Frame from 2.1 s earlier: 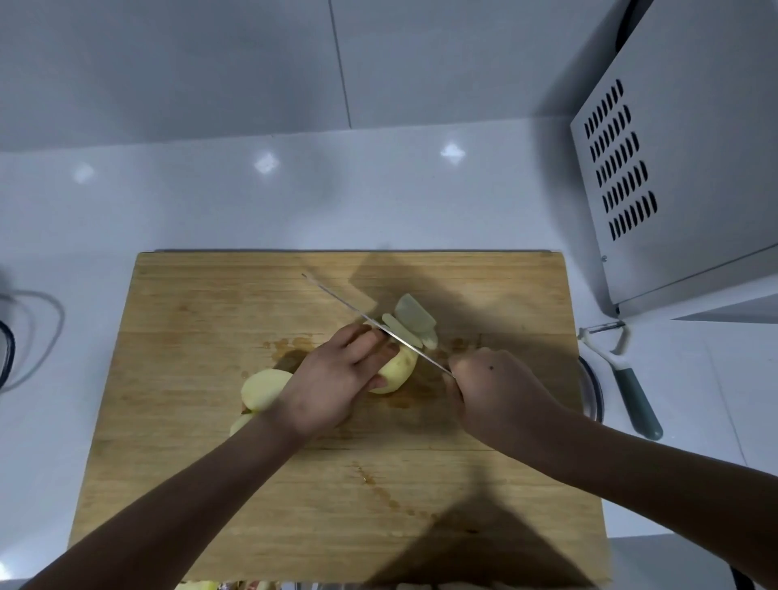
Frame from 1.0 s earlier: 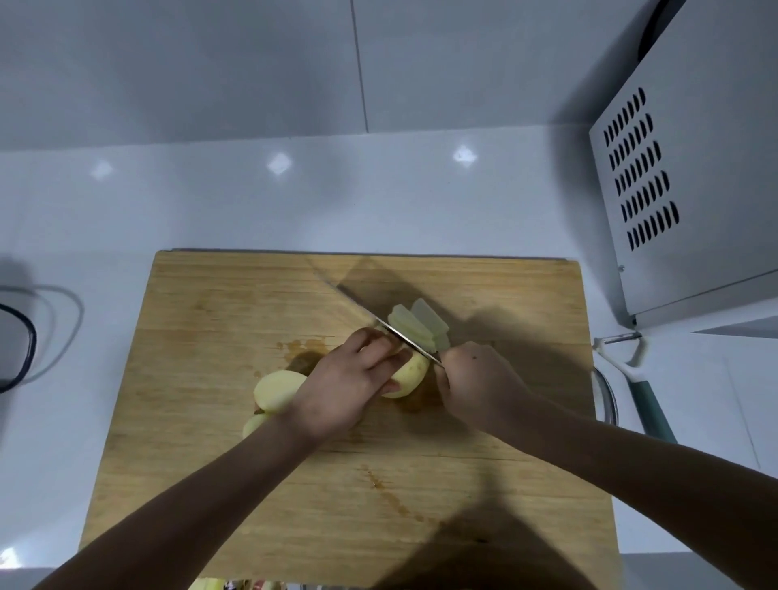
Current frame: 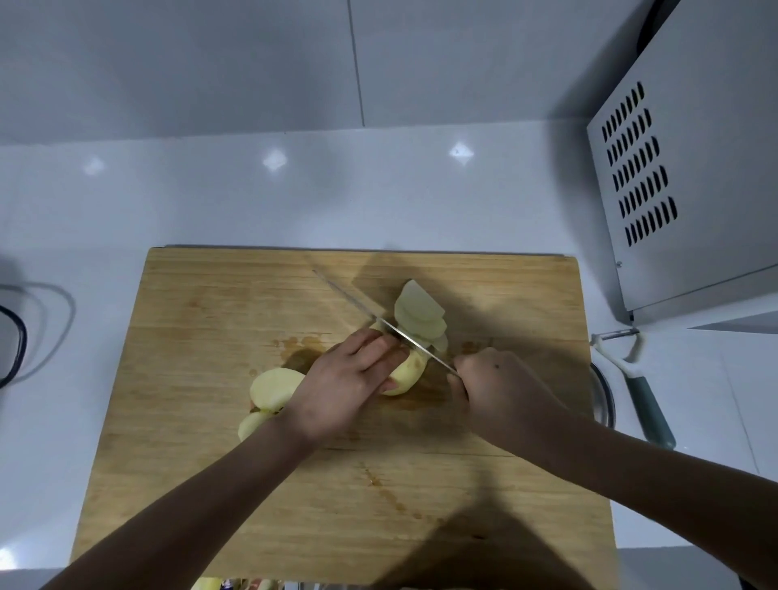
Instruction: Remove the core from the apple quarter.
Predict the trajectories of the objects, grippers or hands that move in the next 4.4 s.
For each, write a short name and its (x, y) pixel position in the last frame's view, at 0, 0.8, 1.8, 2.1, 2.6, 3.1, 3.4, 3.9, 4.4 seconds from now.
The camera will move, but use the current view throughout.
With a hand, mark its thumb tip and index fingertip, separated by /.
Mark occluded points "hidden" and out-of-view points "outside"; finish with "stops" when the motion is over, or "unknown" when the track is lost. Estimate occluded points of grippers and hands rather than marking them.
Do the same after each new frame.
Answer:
steel cleaver with wooden handle: (413, 343) (418, 341) (417, 344) (404, 336) (415, 341) (411, 333) (413, 345) (398, 332) (416, 351)
right hand: (449, 373)/(465, 390) (458, 376)/(479, 399) (453, 369)/(471, 391) (433, 358)/(441, 374) (449, 366)/(465, 387) (441, 358)/(455, 381) (450, 373)/(473, 398) (431, 357)/(440, 373) (452, 378)/(459, 393)

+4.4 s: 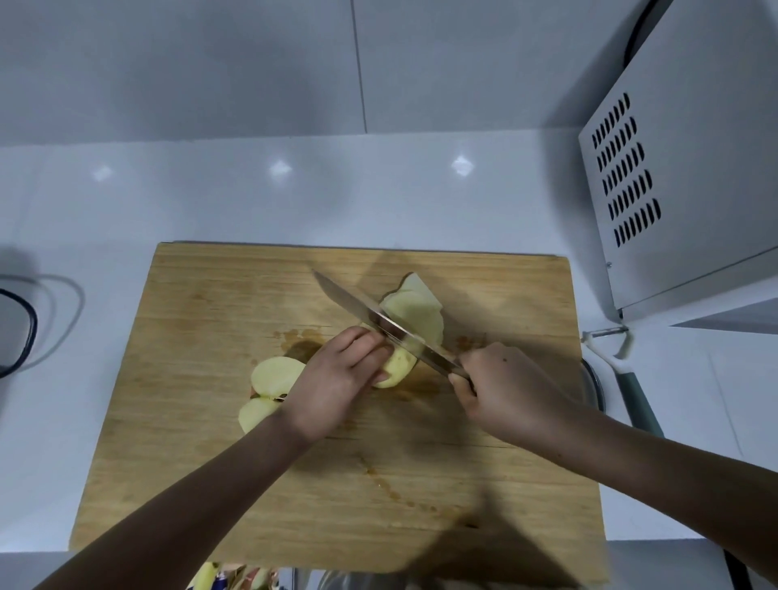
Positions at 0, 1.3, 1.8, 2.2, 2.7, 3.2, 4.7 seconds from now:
steel cleaver with wooden handle: (411, 339) (387, 334) (403, 340) (399, 342) (387, 328) (389, 335) (383, 328)
left hand: (387, 367)/(386, 345) (385, 365)/(385, 344) (386, 364)/(383, 347) (385, 365)/(383, 344) (382, 366)/(381, 345) (386, 366)/(382, 343) (378, 368)/(369, 346)
right hand: (445, 365)/(452, 381) (419, 358)/(430, 374) (440, 364)/(462, 388) (441, 362)/(463, 384) (419, 354)/(430, 370) (426, 360)/(446, 380) (418, 356)/(433, 377)

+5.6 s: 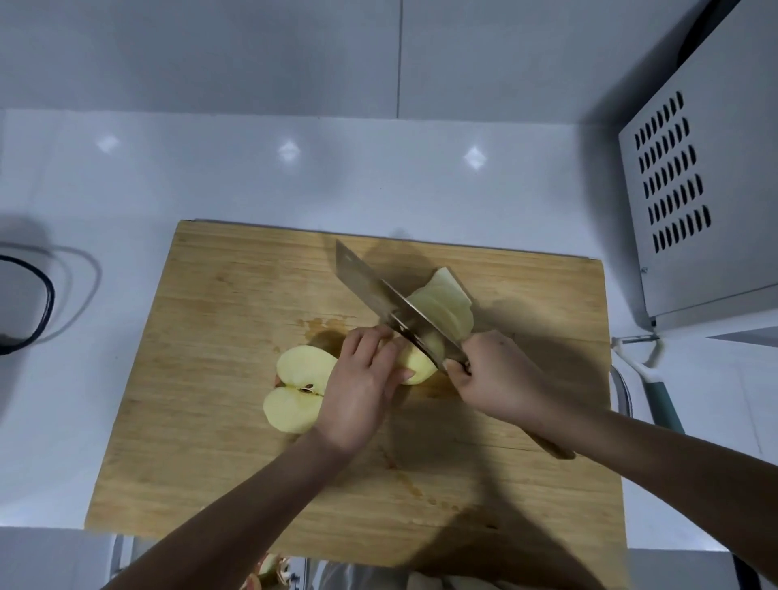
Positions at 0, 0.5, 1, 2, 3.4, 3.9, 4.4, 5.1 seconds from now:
steel cleaver with wooden handle: (411, 322) (422, 332) (417, 325) (420, 330) (416, 336) (407, 340) stops
left hand: (408, 363)/(398, 339) (404, 364)/(396, 338) (407, 363)/(396, 338) (397, 369)/(391, 344) (395, 369)/(390, 353) stops
right hand: (445, 355)/(463, 378) (456, 362)/(472, 381) (449, 358)/(465, 380) (453, 367)/(470, 388) (451, 371)/(466, 391) (441, 371)/(459, 393) stops

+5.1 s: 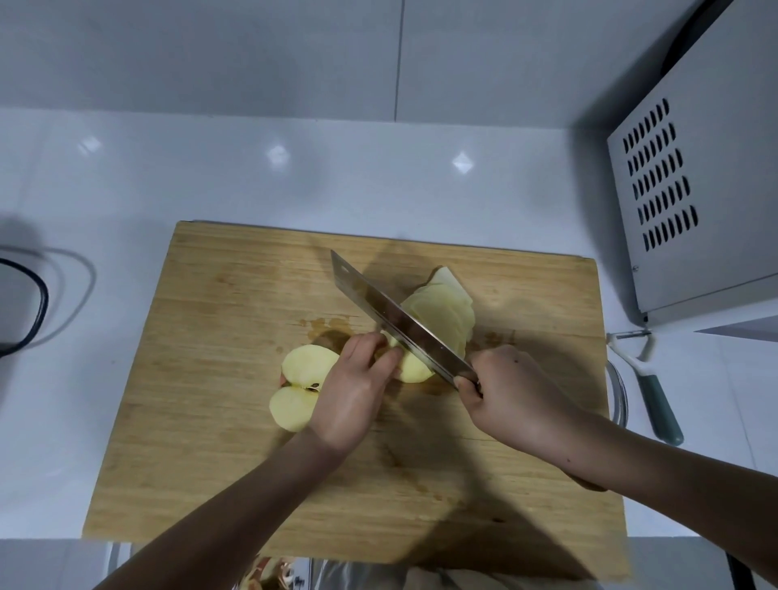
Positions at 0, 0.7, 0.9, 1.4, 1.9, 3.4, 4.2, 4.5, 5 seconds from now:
steel cleaver with wooden handle: (417, 337) (417, 331) (418, 337) (413, 338) (398, 335) (398, 341) (406, 333) (409, 338) (408, 343)
left hand: (395, 367)/(397, 346) (394, 363)/(396, 347) (393, 366)/(394, 348) (392, 366)/(393, 348) (390, 358)/(383, 347) (369, 354)/(338, 350) (396, 362)/(384, 362) stops
right hand: (451, 369)/(465, 388) (452, 369)/(468, 391) (454, 370)/(469, 394) (447, 371)/(466, 393) (433, 374)/(442, 390) (432, 377)/(448, 401) (440, 370)/(451, 390) (443, 376)/(450, 391) (445, 379)/(454, 393)

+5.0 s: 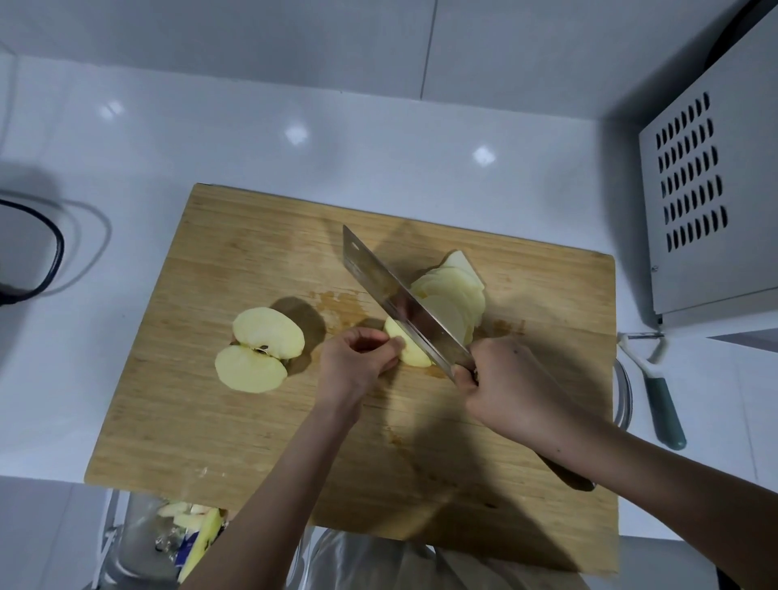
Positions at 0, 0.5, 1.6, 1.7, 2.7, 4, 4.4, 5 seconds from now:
steel cleaver with wooden handle: (417, 321) (416, 312) (404, 313) (413, 305) (410, 322) (413, 332) (401, 339) (404, 335)
left hand: (402, 340)/(390, 338) (404, 341)/(392, 338) (401, 341)/(391, 340) (402, 341)/(392, 340) (397, 347)/(390, 342) (394, 350)/(391, 346) (394, 348)/(391, 348) (369, 342)/(368, 349)
right hand: (451, 359)/(459, 374) (445, 355)/(450, 372) (433, 353)/(443, 372) (442, 351)/(450, 370) (441, 363)/(455, 383) (443, 372)/(456, 392) (432, 376)/(446, 396) (465, 395)/(467, 384)

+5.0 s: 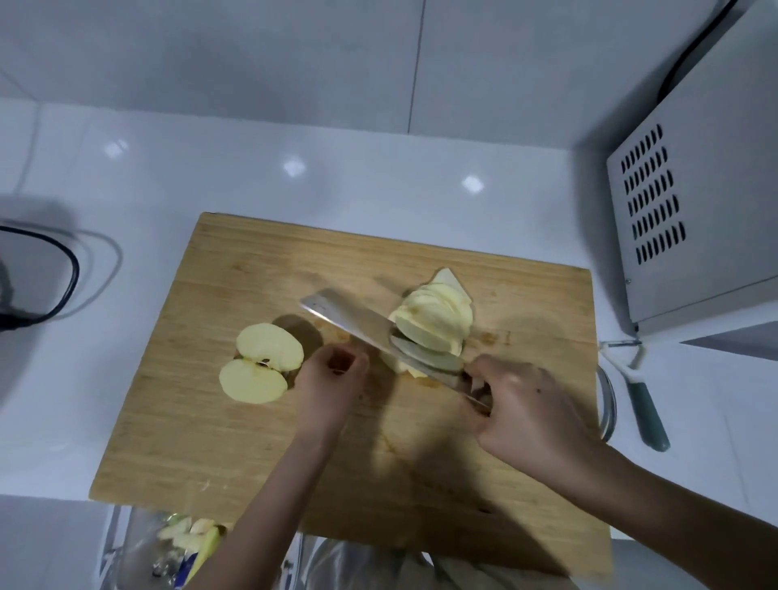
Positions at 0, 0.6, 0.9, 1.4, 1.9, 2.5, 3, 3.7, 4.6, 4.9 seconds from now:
steel cleaver with wooden handle: (395, 343) (373, 345) (463, 376) (522, 376) (505, 299) (327, 314) (301, 296) (295, 279) (307, 278) (308, 272)
peeled apple half with seeds showing: (261, 362) (261, 362) (261, 362) (261, 362) (261, 362) (261, 362) (283, 359) (252, 332) (249, 322) (254, 319)
left hand: (364, 353)/(363, 359) (484, 372)/(471, 334) (447, 353)/(453, 324) (408, 326)/(415, 294) (337, 308)/(343, 308) (208, 333)/(235, 358) (292, 359)/(277, 344) (271, 323)/(274, 307) (269, 295)/(264, 288) (270, 293)/(266, 288)
right hand: (453, 397)/(455, 386) (485, 413)/(488, 370) (523, 433)/(515, 392) (623, 431)/(604, 398) (538, 367)/(542, 368) (353, 346)/(353, 354) (339, 337)/(338, 351) (332, 319)/(335, 336) (340, 322)/(336, 336) (338, 323)/(342, 340)

